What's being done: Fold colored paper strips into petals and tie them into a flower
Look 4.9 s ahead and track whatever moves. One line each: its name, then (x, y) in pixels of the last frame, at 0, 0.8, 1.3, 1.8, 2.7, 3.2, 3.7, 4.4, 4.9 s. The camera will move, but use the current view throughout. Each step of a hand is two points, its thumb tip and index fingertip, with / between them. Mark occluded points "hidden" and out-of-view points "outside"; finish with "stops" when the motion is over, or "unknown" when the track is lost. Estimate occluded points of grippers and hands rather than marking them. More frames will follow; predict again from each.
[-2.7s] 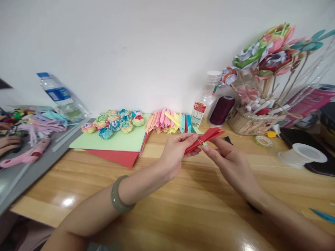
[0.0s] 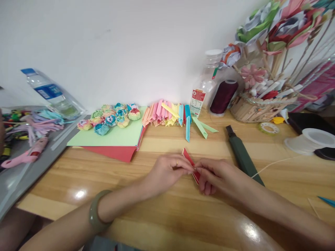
red folded paper bundle: (193, 167) (203, 178) (205, 178) (206, 176) (203, 176) (201, 176) (200, 177) stops
white thread: (264, 168) (267, 163) (268, 161) (259, 159) (247, 153) (246, 154) (248, 157) (247, 157) (246, 158)
left hand: (191, 169)/(195, 174) (205, 172)/(202, 170) (207, 173)/(205, 172) (207, 175)/(200, 170) (197, 169)/(201, 172) (202, 174)/(205, 177) (201, 174)/(206, 175) (202, 173)/(208, 172) (201, 171)/(196, 173)
right hand: (197, 168)/(199, 182) (216, 166)/(214, 174) (217, 174)/(217, 177) (216, 169)/(222, 178) (209, 169)/(206, 171) (210, 170)/(206, 176) (209, 172)/(207, 177) (212, 174)/(209, 178) (214, 177)/(213, 185)

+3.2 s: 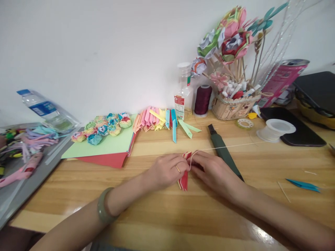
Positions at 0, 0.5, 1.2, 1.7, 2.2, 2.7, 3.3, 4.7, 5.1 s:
white thread: (220, 147) (221, 149) (221, 150) (220, 151) (219, 152) (217, 150) (215, 150) (224, 148) (225, 153)
left hand: (185, 170)/(189, 172) (184, 170)/(189, 170) (185, 168)/(190, 167) (184, 167)/(180, 169) (180, 164)/(181, 167) (181, 161)/(181, 165) (184, 162)/(180, 164) (187, 171)/(189, 173) (187, 171)/(186, 173)
right hand: (192, 166)/(189, 171) (191, 167)/(190, 172) (195, 169)/(192, 173) (196, 172)/(195, 178) (198, 172)/(196, 180) (194, 169)/(190, 175) (194, 170)/(194, 177) (197, 166)/(190, 166) (192, 171)/(193, 173)

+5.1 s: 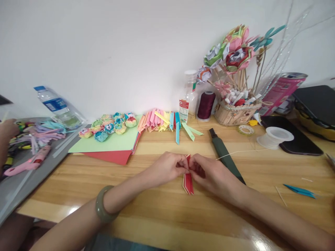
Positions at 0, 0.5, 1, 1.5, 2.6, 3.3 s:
left hand: (189, 171)/(188, 173) (186, 166)/(188, 167) (188, 171)/(183, 164) (186, 170)/(182, 166) (186, 173)/(184, 172) (182, 170)/(180, 169)
right hand: (193, 172)/(194, 173) (189, 168)/(190, 175) (192, 170)/(189, 171) (194, 174)/(189, 171) (188, 166)/(189, 174) (188, 166)/(190, 174)

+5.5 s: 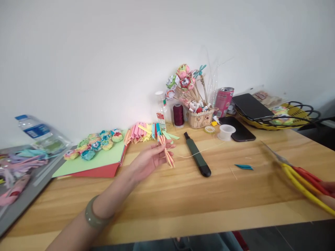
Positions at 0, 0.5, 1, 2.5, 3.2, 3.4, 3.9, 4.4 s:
red folded paper bundle: (166, 151) (162, 140) (159, 141) (162, 161) (172, 165) (164, 166) (173, 190) (171, 212)
red and yellow scissors: hidden hidden (194, 179) (190, 193) (208, 168) (216, 170) (236, 175) (236, 175)
white thread: (188, 156) (186, 146) (180, 145) hidden (181, 182) stops
left hand: (167, 146)/(172, 143) (164, 143)/(167, 130) (164, 145)/(164, 136) (165, 163)/(167, 145) (178, 170)/(178, 155) (169, 172)/(166, 163) (175, 195)/(163, 174) (164, 223)/(161, 211)

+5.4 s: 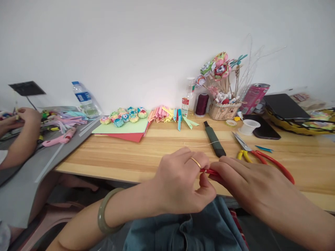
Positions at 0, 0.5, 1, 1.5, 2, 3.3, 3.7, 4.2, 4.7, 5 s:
red folded paper bundle: (208, 172) (199, 161) (192, 153) (193, 155) (189, 143) (192, 132) stops
left hand: (203, 176)/(211, 174) (202, 181)/(204, 187) (198, 154)/(198, 153) (200, 155)/(202, 155) (198, 147)/(197, 144) (197, 134)/(197, 130) (198, 132)/(199, 128) (196, 134)/(200, 129) (198, 139)/(199, 120) (201, 143)/(195, 119)
right hand: (220, 176)/(216, 181) (221, 179)/(217, 186) (195, 168)/(202, 130) (191, 179)/(193, 132) (189, 165)/(187, 123) (197, 134)/(193, 129) (195, 130)/(194, 131) (196, 132)/(195, 134) (199, 131)/(197, 135) (196, 129)/(199, 135)

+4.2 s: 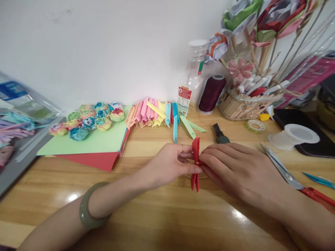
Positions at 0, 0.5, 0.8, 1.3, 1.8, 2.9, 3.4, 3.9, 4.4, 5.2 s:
red folded paper bundle: (196, 164) (200, 166) (200, 165) (201, 157) (199, 159) (203, 170) (203, 155) (206, 160) (197, 150) (201, 154)
left hand: (205, 173)/(213, 159) (213, 196)/(211, 139) (220, 209)/(201, 134) (200, 180)/(202, 137) (195, 162)/(195, 155) (190, 163)/(198, 166) (195, 158)/(197, 150) (191, 159)/(189, 156) (188, 153)/(189, 145) (187, 155)/(203, 147)
right hand: (206, 167)/(202, 163) (212, 169)/(206, 169) (208, 170)/(210, 170) (212, 161)/(211, 163) (210, 162)/(203, 161) (216, 168)/(209, 174) (211, 162)/(206, 155) (220, 161)/(213, 165) (219, 156)/(207, 148) (215, 163)/(204, 147)

